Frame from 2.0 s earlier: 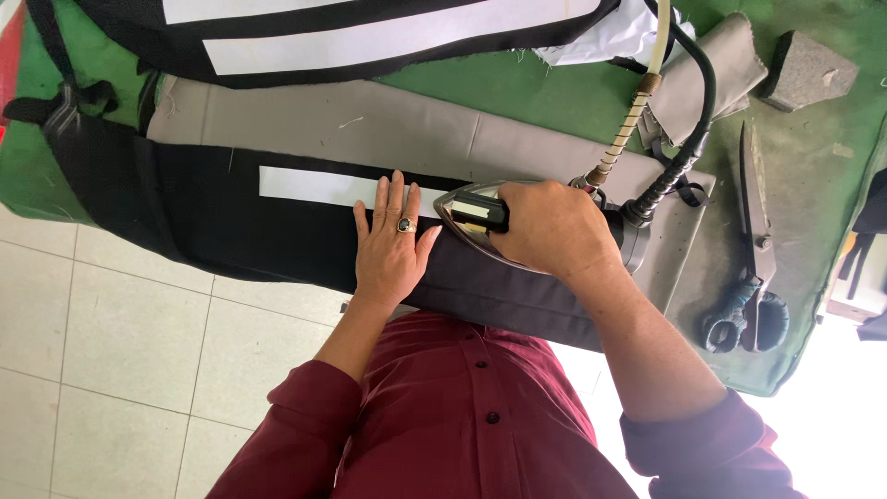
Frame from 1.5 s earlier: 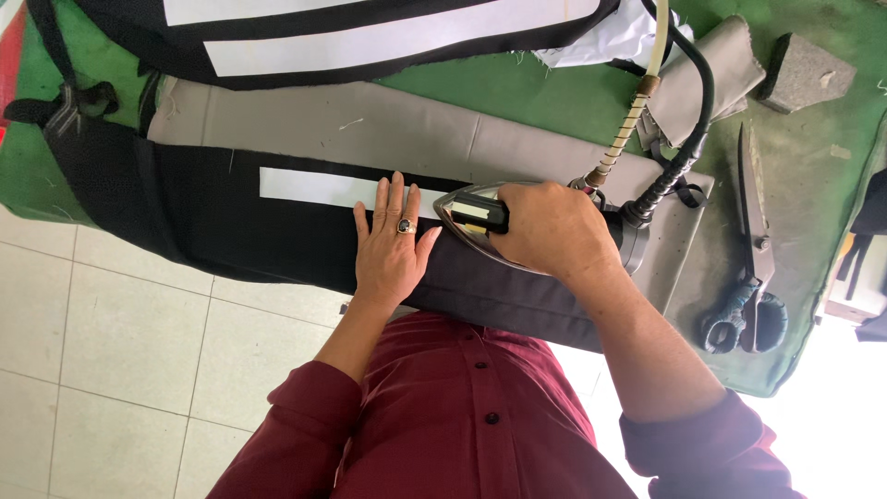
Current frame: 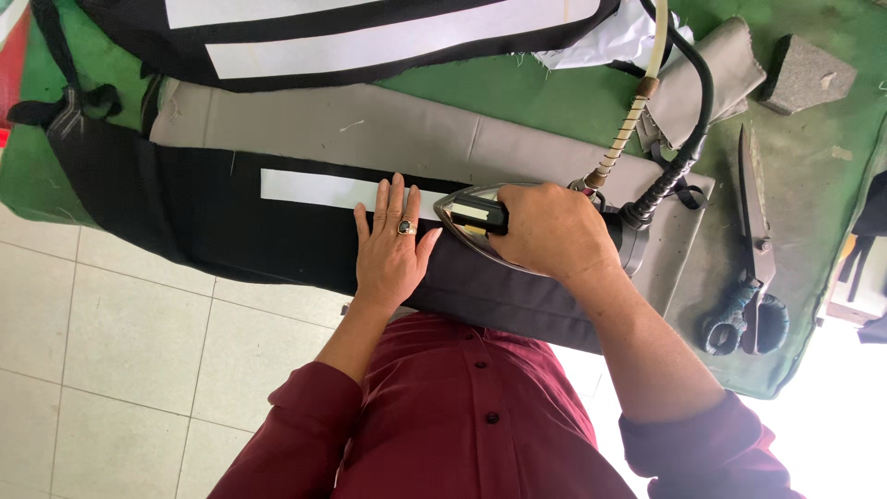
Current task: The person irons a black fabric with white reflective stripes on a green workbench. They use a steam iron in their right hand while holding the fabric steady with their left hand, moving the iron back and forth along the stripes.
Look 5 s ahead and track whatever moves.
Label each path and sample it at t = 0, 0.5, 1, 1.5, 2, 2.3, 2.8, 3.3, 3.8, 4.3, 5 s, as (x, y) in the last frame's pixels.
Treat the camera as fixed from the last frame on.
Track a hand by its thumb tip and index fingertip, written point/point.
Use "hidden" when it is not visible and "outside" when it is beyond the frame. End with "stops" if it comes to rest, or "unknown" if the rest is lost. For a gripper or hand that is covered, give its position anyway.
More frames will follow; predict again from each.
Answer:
steam iron with black handle: (529, 229) (530, 229) (530, 228) (530, 229) (530, 229) (531, 228) (530, 228) (530, 227) (529, 228) (592, 237) (597, 237)
left hand: (440, 230)/(416, 188) (440, 229)/(417, 187) (440, 230)/(417, 188) (440, 230)/(417, 188) (440, 230)/(416, 188) (441, 230)/(417, 187) (439, 229)/(416, 187) (439, 229)/(416, 187) (439, 228)/(416, 186) (439, 227)/(416, 186) (473, 237)/(452, 183)
right hand: (501, 239)/(508, 222) (499, 240)/(510, 223) (498, 241)/(508, 221) (496, 235)/(506, 217) (500, 241)/(505, 220) (497, 239)/(507, 217) (497, 241)/(509, 222) (497, 239)/(508, 220) (502, 238)/(510, 219) (572, 245)/(580, 226) (572, 249)/(585, 229)

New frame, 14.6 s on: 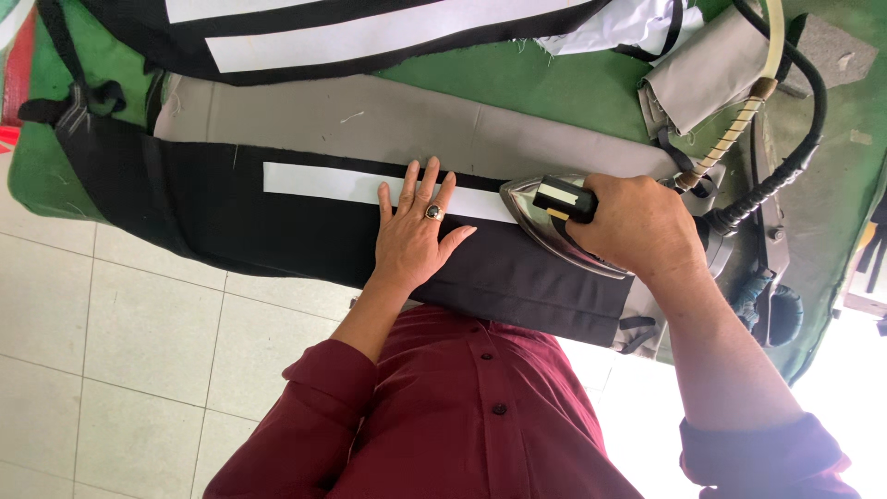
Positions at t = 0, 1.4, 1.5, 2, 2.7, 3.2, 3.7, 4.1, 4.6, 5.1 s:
steam iron with black handle: (604, 226) (604, 226) (603, 226) (623, 221) (581, 235) (464, 210) (410, 201) stops
left hand: (474, 229)/(453, 174) (474, 229)/(453, 174) (474, 229)/(453, 175) (474, 230)/(452, 174) (462, 231)/(435, 178) (355, 209)/(305, 170) (330, 206)/(277, 173) (332, 203)/(293, 171) stops
right hand: (574, 232)/(588, 209) (574, 232)/(590, 205) (574, 233)/(588, 207) (592, 211)/(606, 191) (545, 248)/(567, 225) (427, 222)/(445, 200) (376, 202)/(388, 179) (373, 204)/(385, 182) (379, 204)/(393, 186) (382, 201)/(391, 188)

